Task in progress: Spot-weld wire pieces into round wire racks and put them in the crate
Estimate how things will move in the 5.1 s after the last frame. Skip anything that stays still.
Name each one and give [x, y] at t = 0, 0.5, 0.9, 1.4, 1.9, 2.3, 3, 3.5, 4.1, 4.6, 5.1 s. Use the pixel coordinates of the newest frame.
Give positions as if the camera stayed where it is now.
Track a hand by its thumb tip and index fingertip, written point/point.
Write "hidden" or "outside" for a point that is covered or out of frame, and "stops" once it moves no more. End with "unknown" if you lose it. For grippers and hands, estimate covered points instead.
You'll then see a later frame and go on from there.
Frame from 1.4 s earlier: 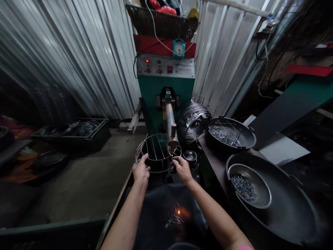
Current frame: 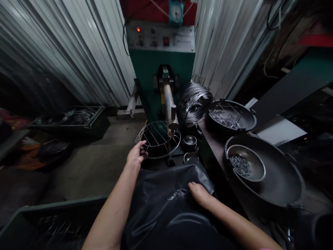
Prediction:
short wire piece: [189, 184] [181, 149] [172, 148] [174, 144] hidden hidden hidden hidden hidden hidden hidden
short wire piece: hidden hidden hidden hidden hidden hidden hidden [183, 189] [191, 186] [196, 179] [181, 149]
left hand: [147, 141]/[140, 144] [148, 144]/[141, 147] [148, 142]/[140, 142] [150, 140]/[144, 141] [150, 136]/[144, 139] [150, 136]/[144, 139] [139, 164]/[140, 165] unknown
right hand: [193, 188]/[187, 189] [183, 150]/[180, 149] [173, 149]/[171, 149] [175, 145]/[173, 145] [173, 140]/[172, 141] [184, 160]/[182, 156] [187, 192]/[185, 187] [185, 190]/[182, 189] [196, 187]/[192, 191] [199, 179]/[198, 178] [183, 151]/[182, 151]

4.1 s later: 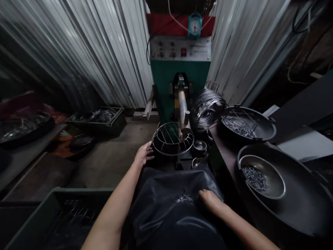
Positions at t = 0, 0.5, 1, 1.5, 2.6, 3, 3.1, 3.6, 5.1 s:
short wire piece: [199, 194] [205, 187] [191, 155] [183, 154] [184, 150] [184, 146] [184, 146] hidden hidden
left hand: [152, 142]/[151, 145] [161, 134]/[157, 136] [161, 140]/[155, 143] [161, 141]/[155, 143] [163, 139]/[157, 142] [163, 137]/[158, 139] [164, 136]/[158, 139] [164, 136]/[158, 141] [167, 139]/[160, 141]
right hand: [204, 196]/[200, 199] [207, 188]/[207, 186] [194, 157]/[192, 156] [185, 156]/[183, 156] [185, 152]/[184, 152] [186, 148]/[185, 148] [186, 147]/[185, 148] [186, 146]/[184, 146] [186, 152]/[184, 151]

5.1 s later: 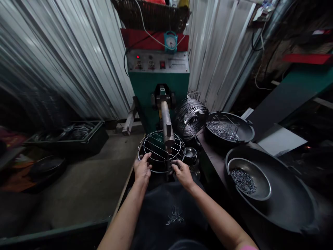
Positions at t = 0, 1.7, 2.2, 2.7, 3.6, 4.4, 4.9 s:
left hand: [151, 153]/[144, 156] [149, 159]/[143, 163] unknown
right hand: [172, 164]/[170, 164] [174, 165]/[176, 156] [164, 173]/[170, 162] [189, 172]/[184, 168] [170, 165]/[167, 165] [172, 159]/[169, 159] [176, 171]/[175, 166]

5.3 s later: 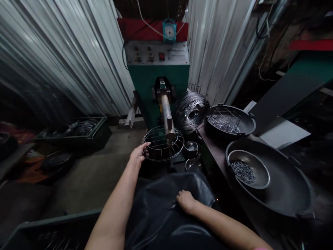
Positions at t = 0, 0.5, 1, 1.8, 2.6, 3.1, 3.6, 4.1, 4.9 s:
short wire piece: hidden hidden [188, 196] [185, 165] [172, 155] [171, 150] hidden hidden hidden
short wire piece: hidden hidden hidden hidden hidden hidden hidden [179, 200] [178, 161]
right hand: [180, 204]/[179, 200] [185, 205]/[182, 206] [193, 197]/[189, 201] [187, 166]/[185, 166] [173, 155]/[172, 155] [172, 151]/[172, 151] [177, 176]/[177, 173] [184, 204]/[180, 204] [179, 163]/[176, 162]

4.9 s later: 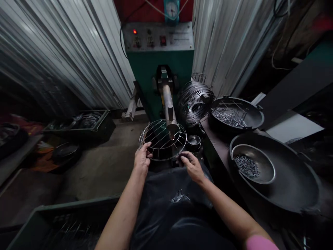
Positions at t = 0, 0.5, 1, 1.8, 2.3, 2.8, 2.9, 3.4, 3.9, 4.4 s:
short wire piece: [181, 156] [173, 150] [173, 147] hidden hidden hidden hidden hidden hidden hidden
right hand: [181, 158]/[179, 157] [174, 152]/[172, 152] [174, 148]/[172, 148] [174, 147]/[173, 146] [175, 145]/[174, 146] [175, 144]/[174, 145] [175, 144]/[174, 145] [177, 200]/[176, 199] [188, 198]/[186, 198] [184, 193]/[183, 192]

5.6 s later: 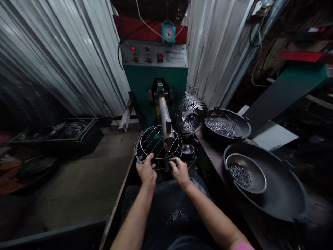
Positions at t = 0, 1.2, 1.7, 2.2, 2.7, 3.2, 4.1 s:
round wire rack: [159, 147] [160, 146] [160, 147] [160, 147] [166, 153] [167, 151] [165, 160]
left hand: [153, 154]/[143, 156] [153, 152]/[145, 157] [153, 150]/[145, 156] [153, 150]/[145, 158] [155, 162]/[153, 169] [157, 168]/[160, 170] [167, 159]/[163, 148]
right hand: [171, 161]/[169, 162] [172, 157]/[170, 156] [171, 156]/[170, 155] [204, 195]/[201, 191] [199, 166]/[196, 164] [183, 156]/[183, 155] [182, 158]/[180, 156]

